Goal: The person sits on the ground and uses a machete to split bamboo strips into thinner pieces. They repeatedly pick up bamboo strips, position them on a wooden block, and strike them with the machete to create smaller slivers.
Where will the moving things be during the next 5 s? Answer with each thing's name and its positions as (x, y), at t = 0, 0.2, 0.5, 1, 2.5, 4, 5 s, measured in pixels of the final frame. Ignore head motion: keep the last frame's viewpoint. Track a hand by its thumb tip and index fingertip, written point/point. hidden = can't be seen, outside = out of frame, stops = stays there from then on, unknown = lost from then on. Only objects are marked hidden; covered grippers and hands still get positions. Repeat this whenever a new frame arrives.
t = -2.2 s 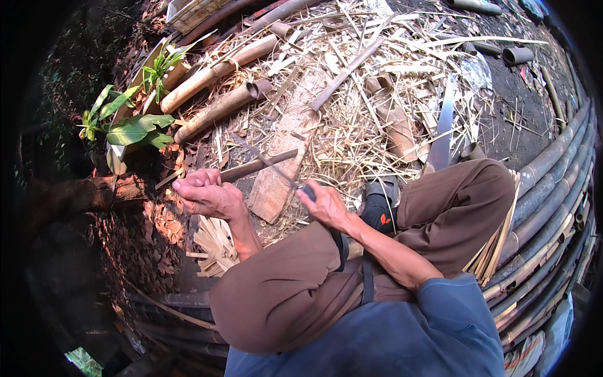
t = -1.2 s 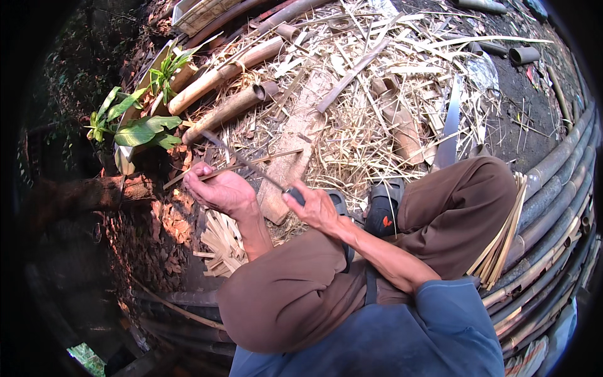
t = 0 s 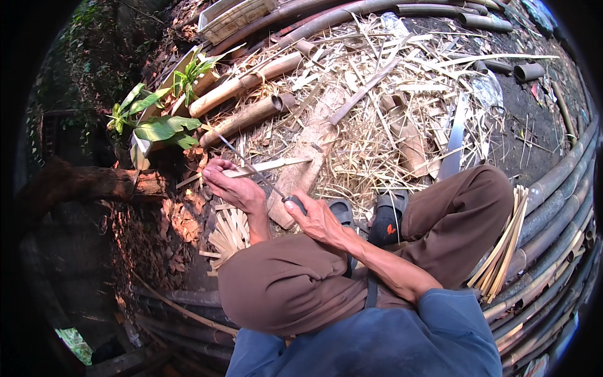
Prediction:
black-handled machete: (258, 174) (255, 176) (281, 167) (253, 175) (277, 174) (358, 78) (278, 194)
flat bamboo strip: (258, 168) (260, 170) (257, 169) (255, 172) (259, 170) (276, 226) (278, 201)
left hand: (202, 171)/(220, 165) (209, 177)/(223, 162) (199, 175)/(213, 160) (207, 179)/(219, 166) (199, 174)/(224, 182) (279, 250)/(281, 238) (284, 207)/(288, 203)
right hand: (290, 204)/(294, 204) (289, 207)/(294, 199) (303, 195)/(309, 193) (290, 200)/(297, 198) (300, 198)/(309, 197) (376, 110)/(380, 106) (323, 192)/(327, 185)

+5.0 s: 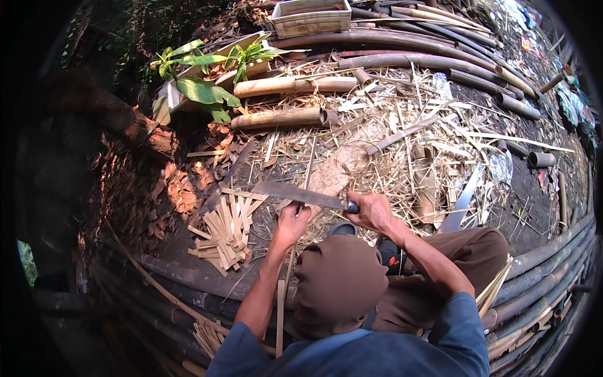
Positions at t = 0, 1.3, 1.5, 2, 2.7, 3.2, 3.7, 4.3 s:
black-handled machete: (306, 196) (356, 147) (349, 179) (345, 194) (324, 192) (346, 200) (344, 202) (352, 196)
flat bamboo strip: (302, 203) (280, 165) (292, 170) (293, 174) (289, 177) (289, 163) (287, 213) (302, 181)
left hand: (307, 210)/(310, 208) (286, 162)/(281, 153) (272, 159)/(275, 155) (257, 163)/(268, 169) (249, 167)/(260, 175) (307, 172)/(299, 158) (256, 195)/(283, 197) (244, 170)/(261, 180)
right hand: (348, 208)/(353, 204) (364, 181)/(370, 177) (360, 215)/(368, 205) (352, 216)/(357, 222) (339, 219)/(345, 221) (356, 217)/(360, 220) stops

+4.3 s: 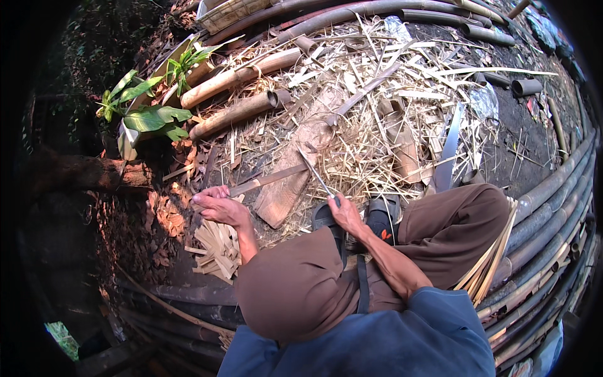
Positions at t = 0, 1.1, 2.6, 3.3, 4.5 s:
black-handled machete: (318, 176) (308, 184) (330, 148) (314, 141) (279, 144)
flat bamboo strip: (254, 184) (246, 188) (284, 128) (256, 134) (286, 145)
left hand: (193, 196)/(214, 197) (192, 197)/(212, 198) (273, 139)/(264, 127) (261, 137)/(265, 125) (281, 146)/(300, 148)
right hand: (327, 201)/(333, 200) (326, 206)/(333, 205) (346, 197)/(349, 193) (338, 190)/(342, 169) (324, 193)/(315, 171)

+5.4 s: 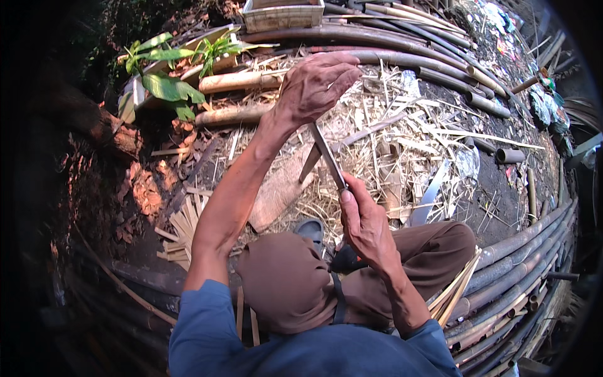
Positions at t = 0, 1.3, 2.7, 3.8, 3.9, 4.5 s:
black-handled machete: (328, 158) (348, 153) (345, 151) (318, 167) (316, 168) (313, 176)
flat bamboo strip: (312, 158) (336, 157) (355, 128) (337, 131) (333, 133) (325, 146)
left hand: (361, 70)/(356, 66) (357, 121)/(352, 112) (370, 110)/(364, 104) (348, 106)/(338, 104) (349, 108)/(339, 103) (347, 122)/(340, 117)
right hand: (346, 191)/(341, 174) (346, 175)/(347, 170) (349, 176)/(355, 172) (327, 191)/(329, 197) (327, 194)/(330, 197) (325, 207)/(327, 202)

